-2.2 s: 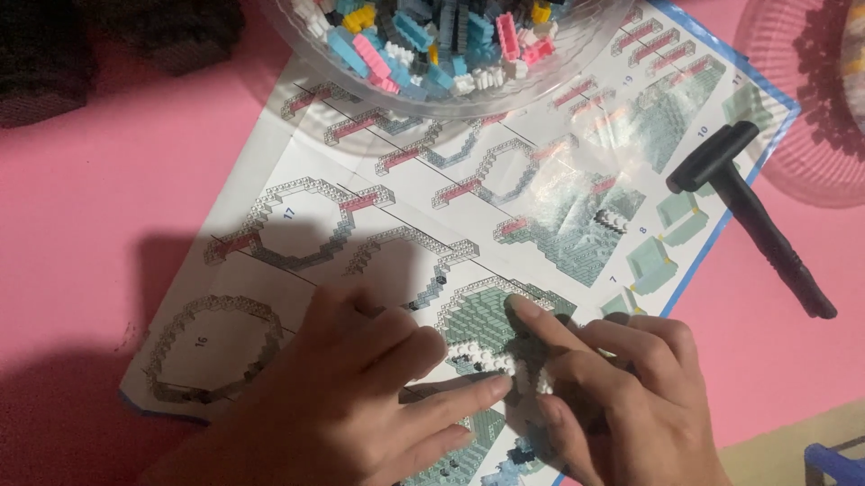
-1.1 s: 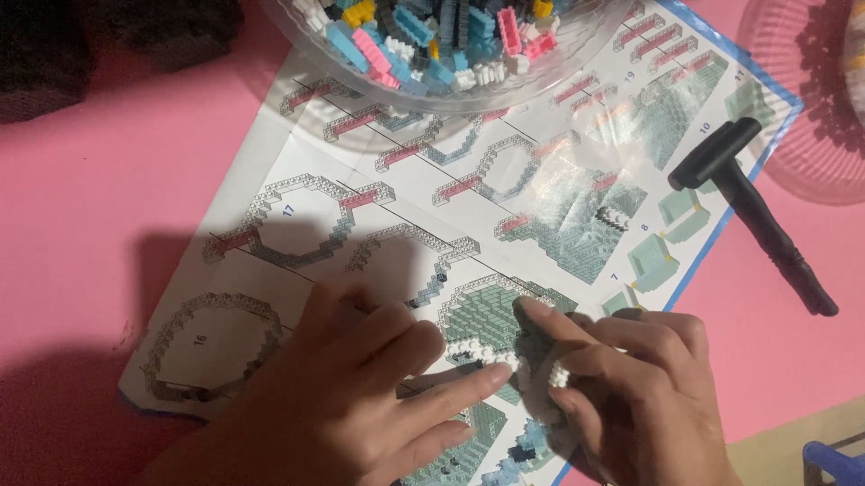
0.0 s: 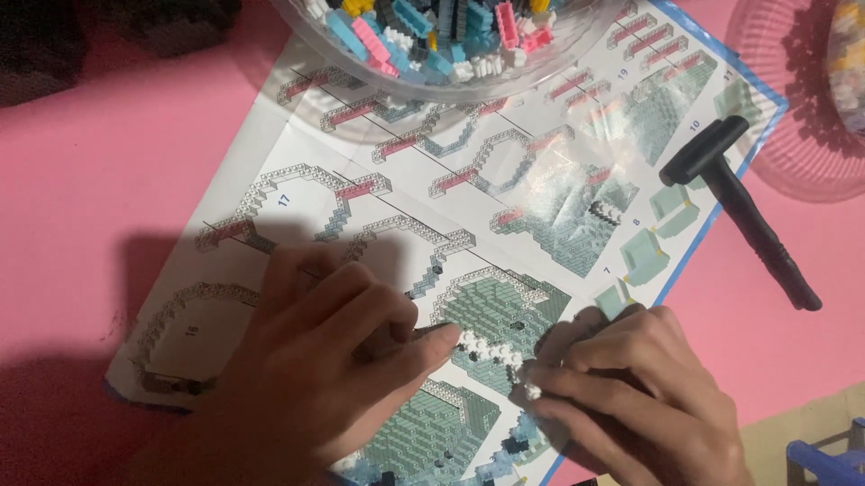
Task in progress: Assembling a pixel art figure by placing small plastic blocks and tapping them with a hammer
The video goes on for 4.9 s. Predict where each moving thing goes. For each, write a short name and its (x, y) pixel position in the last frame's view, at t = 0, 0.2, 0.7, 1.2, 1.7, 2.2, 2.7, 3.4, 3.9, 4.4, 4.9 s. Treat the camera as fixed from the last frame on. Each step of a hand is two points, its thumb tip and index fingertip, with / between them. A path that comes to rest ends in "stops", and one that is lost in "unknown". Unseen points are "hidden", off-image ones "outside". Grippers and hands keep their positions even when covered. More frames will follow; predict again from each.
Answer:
white and blue block ring assembly: (492, 351) (489, 350) (486, 351) (483, 351) (485, 349) (487, 352) (490, 352) (486, 359) (499, 358) (512, 357) (503, 350)
long white block: (605, 211) (605, 211) (605, 211) (605, 211) (605, 211) (605, 211) (605, 211) (605, 211) (605, 211) (622, 217) (615, 247)
left hand: (442, 336)/(441, 344) (445, 337)/(434, 344) (439, 332)/(434, 346) (445, 340)/(433, 345) (440, 332)/(441, 342) (435, 346)/(443, 344) (435, 332)/(441, 349) (425, 340)/(445, 341) (476, 393)/(473, 348) (494, 428)/(496, 351) (459, 346)/(469, 338)
right hand: (537, 410)/(527, 373) (528, 406)/(521, 366) (523, 403)/(522, 366) (520, 399)/(521, 370) (546, 385)/(524, 364) (525, 415)/(516, 384) (527, 408)/(515, 375) (624, 266)/(638, 237) (618, 239)/(616, 220) (639, 241)/(614, 230) (599, 297)/(643, 237)

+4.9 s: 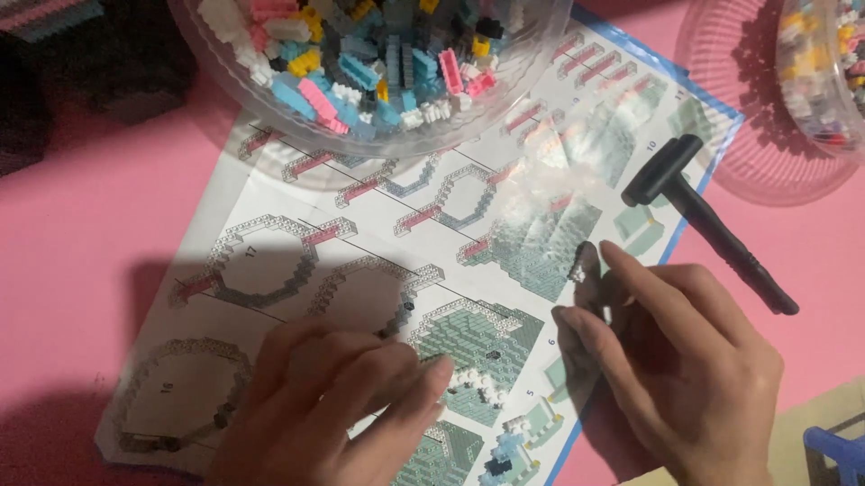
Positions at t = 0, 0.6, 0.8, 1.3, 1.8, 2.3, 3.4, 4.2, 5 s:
white and blue block ring assembly: (473, 381) (467, 393) (465, 394) (463, 392) (463, 388) (460, 389) stops
long white block: (581, 267) (522, 396) (511, 399) (510, 395) (509, 390) (504, 389) (504, 390) (503, 389) (496, 397)
left hand: (430, 379)/(437, 371) (428, 378)/(394, 430) (424, 380)/(393, 430) (422, 380)/(392, 431) (418, 383)/(408, 410) (417, 380)/(405, 412) (405, 377)/(379, 430) (406, 371)/(380, 427) (396, 386)/(386, 419)
right hand: (571, 316)/(608, 254) (520, 428)/(532, 372) (500, 415)/(517, 383) (493, 405)/(516, 380) (493, 405)/(521, 385) (491, 387)/(515, 389) (488, 412)/(519, 381) (486, 406)/(517, 382) (522, 411)/(551, 363)

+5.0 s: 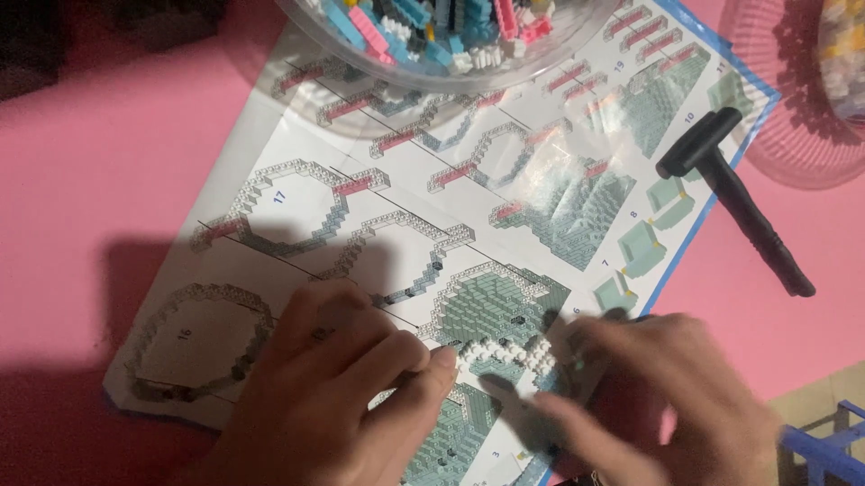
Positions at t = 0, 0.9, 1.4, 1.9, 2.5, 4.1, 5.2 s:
small black hammer: (735, 200) (646, 424) (601, 397) (608, 401) (700, 324) (696, 234) (696, 234)
white and blue block ring assembly: (493, 351) (501, 352) (491, 353) (487, 354) (512, 348) (496, 314) (485, 307)
left hand: (433, 342)/(421, 376) (445, 355)/(445, 364) (442, 352)/(444, 364) (437, 352)/(442, 362) (460, 359)/(465, 349) (420, 317)/(424, 288) (403, 294)/(420, 289)
right hand: (551, 377)/(582, 330) (680, 437)/(650, 429) (679, 442)/(649, 428) (686, 442)/(655, 425) (747, 387)/(703, 374) outside unknown

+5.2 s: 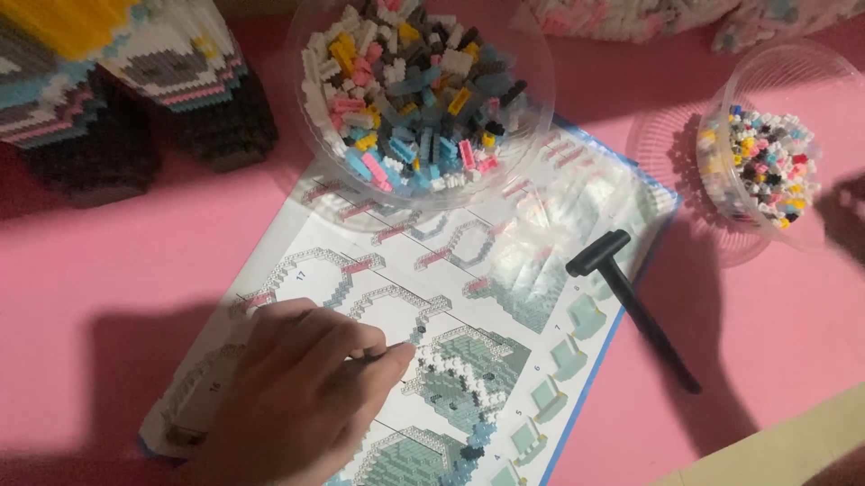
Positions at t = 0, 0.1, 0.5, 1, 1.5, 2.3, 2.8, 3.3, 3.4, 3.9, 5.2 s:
white and blue block ring assembly: (458, 370) (459, 371) (459, 378) (458, 375) (479, 413) (482, 403) stops
small white block: hidden hidden (518, 393) (534, 403) (531, 398) (523, 398) (520, 398) (507, 403) (504, 403) (502, 401) hidden
left hand: (394, 360)/(407, 355) (381, 362)/(407, 357) (401, 371)/(402, 367) (400, 372)/(399, 366) (435, 417)/(461, 399) (449, 415)/(463, 392) (451, 415)/(466, 389) (444, 414)/(464, 388) (444, 413)/(464, 388) (442, 416)/(463, 389) (431, 413)/(467, 385)

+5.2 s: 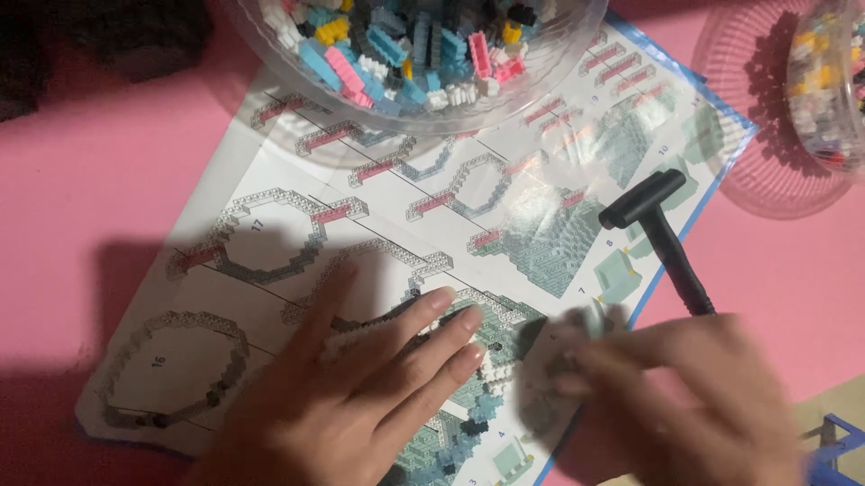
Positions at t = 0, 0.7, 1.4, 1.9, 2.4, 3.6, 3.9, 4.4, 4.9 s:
small black hammer: (674, 259) (586, 408) (747, 309) (719, 306) stops
white and blue block ring assembly: (489, 373) (486, 375) (495, 366) (492, 369) (488, 375) (455, 342) (455, 342) (460, 352) (447, 345)
white block: hidden hidden hidden hidden hidden hidden (614, 344) (556, 386) (606, 312)
left hand: (428, 385)/(472, 351) (425, 397)/(480, 346) outside/(481, 348) (414, 400)/(473, 357) (419, 427)/(463, 358) (435, 406)/(420, 303) (424, 377)/(423, 308) (414, 361)/(424, 321) (432, 385)/(433, 315)
right hand: (575, 391)/(618, 352) (657, 436)/outside (804, 389)/(780, 368) (766, 281)/(784, 289) outside outside (641, 362)/(632, 357) (549, 379)/(562, 378) (605, 308)/(626, 298)

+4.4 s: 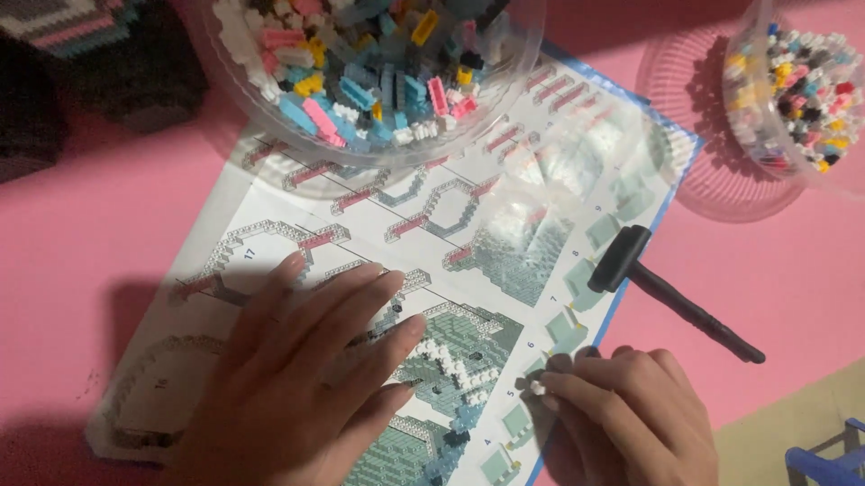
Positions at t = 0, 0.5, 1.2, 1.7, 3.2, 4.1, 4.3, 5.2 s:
white and blue block ring assembly: (446, 360) (435, 355) (435, 355) (422, 356) (448, 385) (444, 378) stops
white block: (538, 387) (564, 313) hidden hidden hidden hidden hidden hidden
left hand: (406, 372)/(411, 333) (425, 394)/(420, 327) (399, 384)/(397, 331) (389, 356)/(384, 341) (437, 377)/(437, 377) (417, 414)/(427, 369) stops
right hand: (530, 382)/(543, 380) (564, 310)/(580, 299) (316, 65)/(312, 42) (559, 208)/(572, 209) (482, 409)/(493, 379) (483, 401)/(468, 387) stops

